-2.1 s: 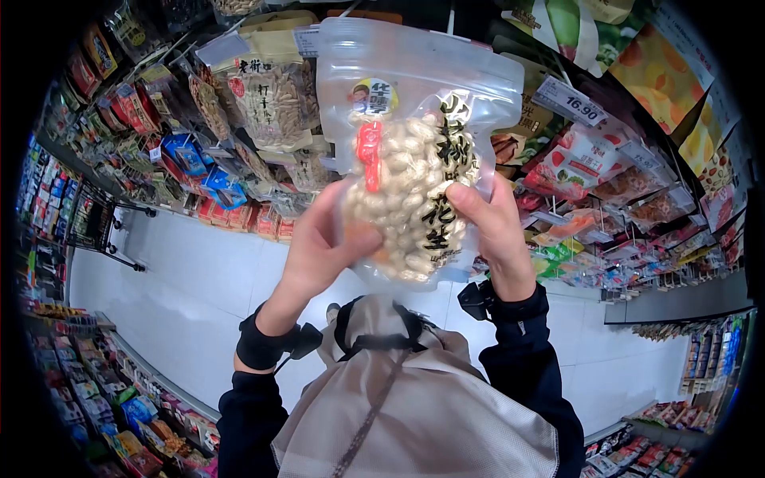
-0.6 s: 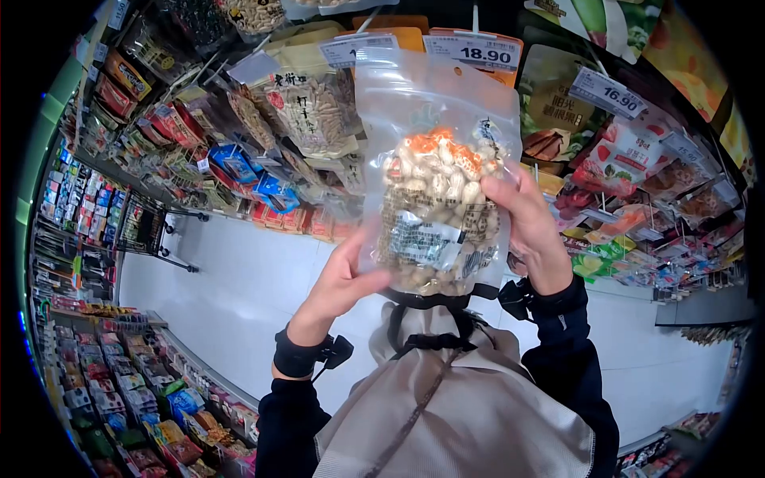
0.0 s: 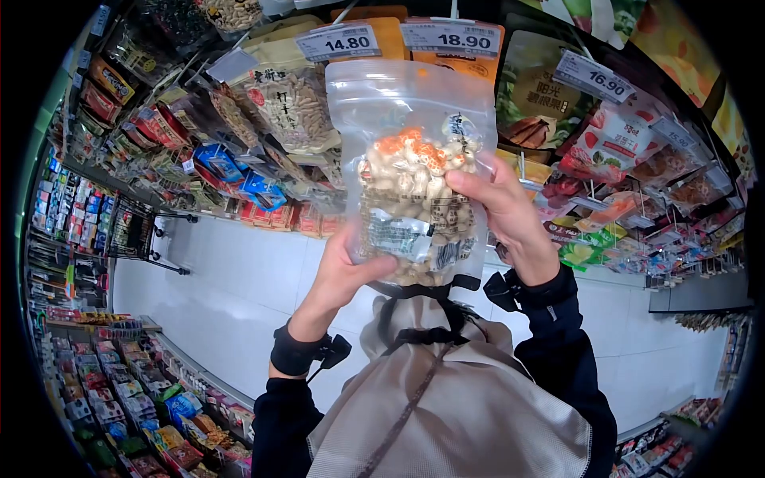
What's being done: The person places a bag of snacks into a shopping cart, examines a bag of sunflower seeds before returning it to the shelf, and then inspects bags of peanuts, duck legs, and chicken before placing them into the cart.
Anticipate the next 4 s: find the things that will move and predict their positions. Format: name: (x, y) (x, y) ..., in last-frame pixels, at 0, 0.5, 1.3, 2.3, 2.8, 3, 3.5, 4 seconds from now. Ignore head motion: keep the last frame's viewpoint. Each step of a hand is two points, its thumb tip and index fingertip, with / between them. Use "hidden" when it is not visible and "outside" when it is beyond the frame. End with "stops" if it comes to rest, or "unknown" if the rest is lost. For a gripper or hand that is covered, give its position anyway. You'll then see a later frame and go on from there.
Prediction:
clear bag of peanuts: (415, 177) (409, 177) (416, 179) (450, 165) (446, 169) (437, 181) (404, 166) (368, 201)
left hand: (394, 264)/(392, 216) (390, 273)/(385, 218) (396, 278)/(391, 216) (412, 286)/(400, 210) (407, 273)/(396, 207) (413, 278)/(408, 219) (394, 278)/(383, 220) (373, 296)/(361, 246)
right hand: (450, 175)/(438, 153) (446, 211)/(440, 175) (453, 221)/(448, 176) (507, 169)/(475, 146) (494, 160)/(467, 147) (485, 170)/(460, 159) (477, 314)/(466, 294) (419, 335)/(397, 310)

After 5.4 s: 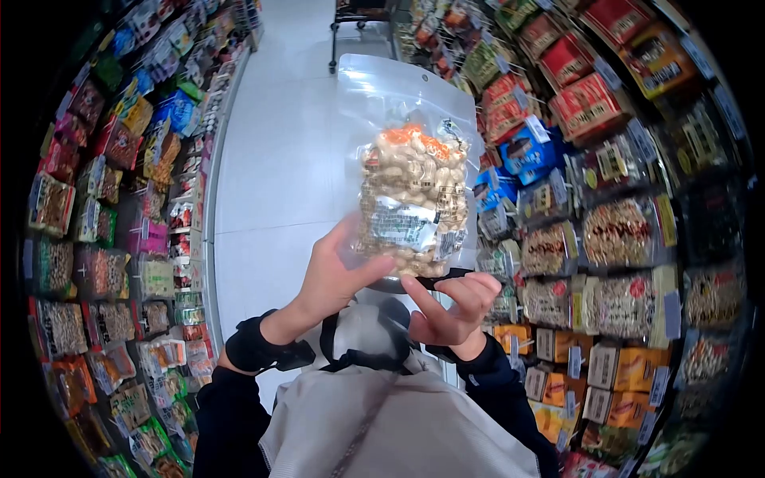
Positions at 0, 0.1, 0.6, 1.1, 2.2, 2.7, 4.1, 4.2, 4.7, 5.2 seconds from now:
clear bag of peanuts: (409, 173) (382, 150) (352, 32) outside outside outside outside outside outside outside
left hand: (390, 259)/(384, 214) (370, 236)/(362, 194) (345, 75)/(338, 68) (322, 11)/(315, 7) outside outside outside outside outside outside
right hand: (418, 310)/(403, 283) (402, 285)/(385, 257) (386, 102)/(364, 85) (348, 19)/(337, 8) outside outside outside outside outside outside

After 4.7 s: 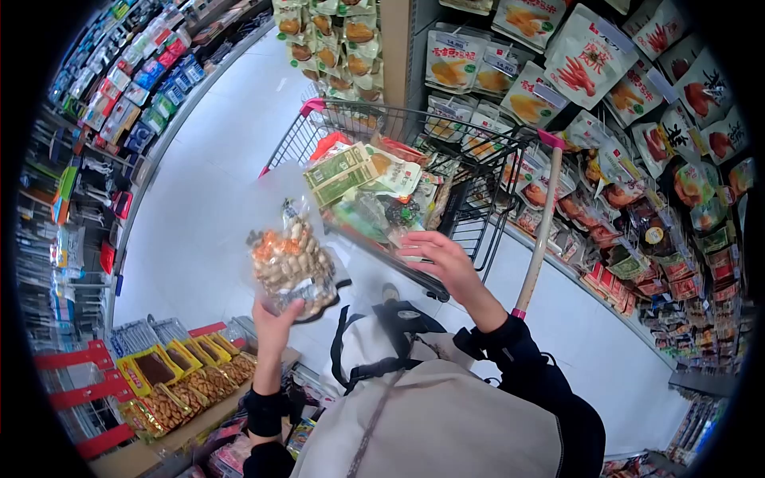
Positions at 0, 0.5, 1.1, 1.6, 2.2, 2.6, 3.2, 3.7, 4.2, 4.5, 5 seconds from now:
clear bag of peanuts: (287, 249) (367, 147) (412, 139) (431, 150) (428, 155) (423, 162) stops
green and tan sunflower seed packet: (341, 174) (341, 174) (341, 174) (341, 174) (341, 174) (341, 174) (341, 174) (342, 175) (351, 149) (392, 179) (402, 196)
left hand: (299, 300)/(280, 278) (343, 192)/(333, 171) (405, 178)/(397, 174) (425, 181)/(415, 179) (421, 198)/(417, 194) (413, 185)/(411, 185) (360, 146)/(355, 139) (326, 175)/(324, 163) (333, 152)/(335, 134) (374, 170)/(388, 162) (396, 176)/(402, 173)
right hand: (425, 247)/(410, 238) (483, 248)/(474, 243) (437, 244)/(431, 239) (427, 261)/(424, 256) (424, 255)/(418, 250) (427, 264)/(423, 258) (428, 245)/(423, 240) (423, 238)/(417, 232) (428, 248)/(424, 242) (430, 263)/(427, 256) (438, 273)/(436, 268)

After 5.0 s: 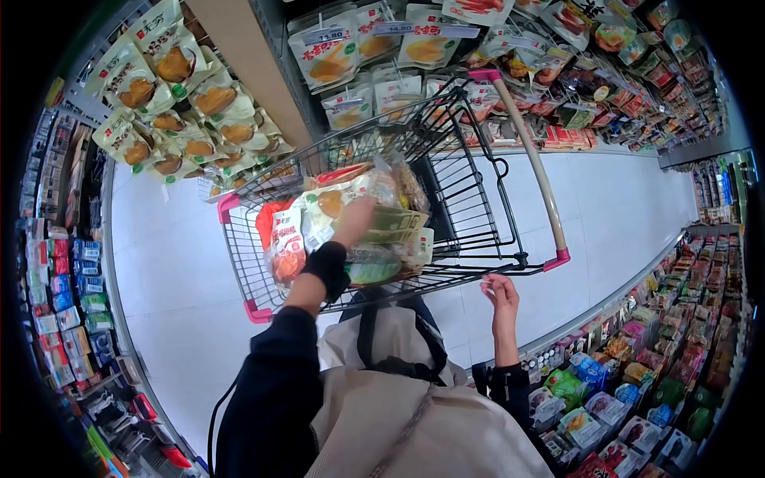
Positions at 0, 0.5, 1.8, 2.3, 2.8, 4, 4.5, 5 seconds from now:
green and tan sunflower seed packet: (390, 225) (367, 232) (367, 232) (367, 232) (367, 232) (367, 232) hidden hidden
left hand: (370, 211)/(373, 204) (278, 315)/(274, 310) (257, 321)/(253, 320) (266, 295)/(257, 288) (618, 311)/(628, 301) (670, 228)/(672, 223) (683, 211)/(686, 206) (691, 201)/(692, 197)
right hand: (496, 282)/(490, 277) (465, 288)/(466, 277) (432, 296)/(433, 289) (521, 292)/(519, 283) (630, 353)/(635, 346) (674, 289)/(675, 284) (683, 263)/(683, 259) (695, 246)/(696, 242)

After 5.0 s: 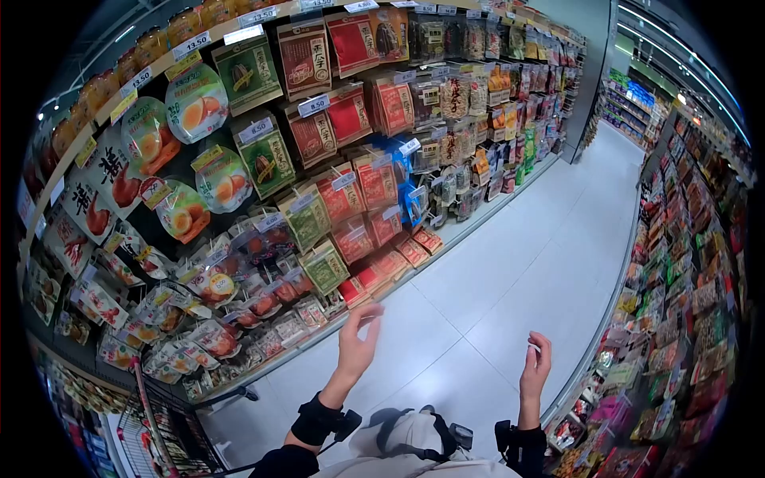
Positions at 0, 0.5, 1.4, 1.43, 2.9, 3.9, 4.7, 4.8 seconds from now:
left hand: (377, 321)/(377, 308) (422, 264)/(420, 254) (449, 163)/(446, 157) (446, 164)/(443, 157) (385, 89)/(382, 85) (393, 101)/(386, 101) (377, 173)/(367, 169) (374, 182)/(364, 176)
right hand: (531, 347)/(532, 335) (531, 284)/(530, 275) (510, 175)/(507, 170) (507, 172)/(504, 167) (476, 126)/(471, 126) (460, 137)/(456, 138) (410, 158)/(406, 159) (406, 163)/(402, 164)

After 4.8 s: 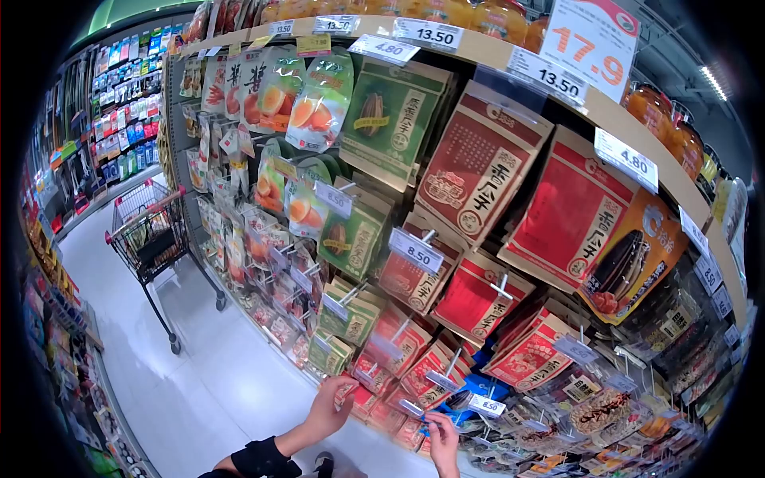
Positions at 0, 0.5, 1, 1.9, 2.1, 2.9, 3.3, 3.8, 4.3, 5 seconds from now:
left hand: (352, 398)/(353, 382) (340, 416)/(338, 401) (345, 458)/(342, 445) (150, 410)/(145, 398) (131, 393)/(128, 382) (137, 313)/(138, 304) (148, 287)/(150, 279) (153, 244)/(155, 239) (171, 223)/(174, 221) (184, 205)/(188, 201)
right hand: (431, 424)/(428, 419) (427, 443)/(425, 437) outside/(422, 475) (240, 432)/(241, 423) (204, 411)/(207, 403) (202, 325)/(203, 323) (204, 297)/(205, 295) (196, 261)/(198, 263) (196, 210)/(198, 208) (251, 62)/(280, 57)

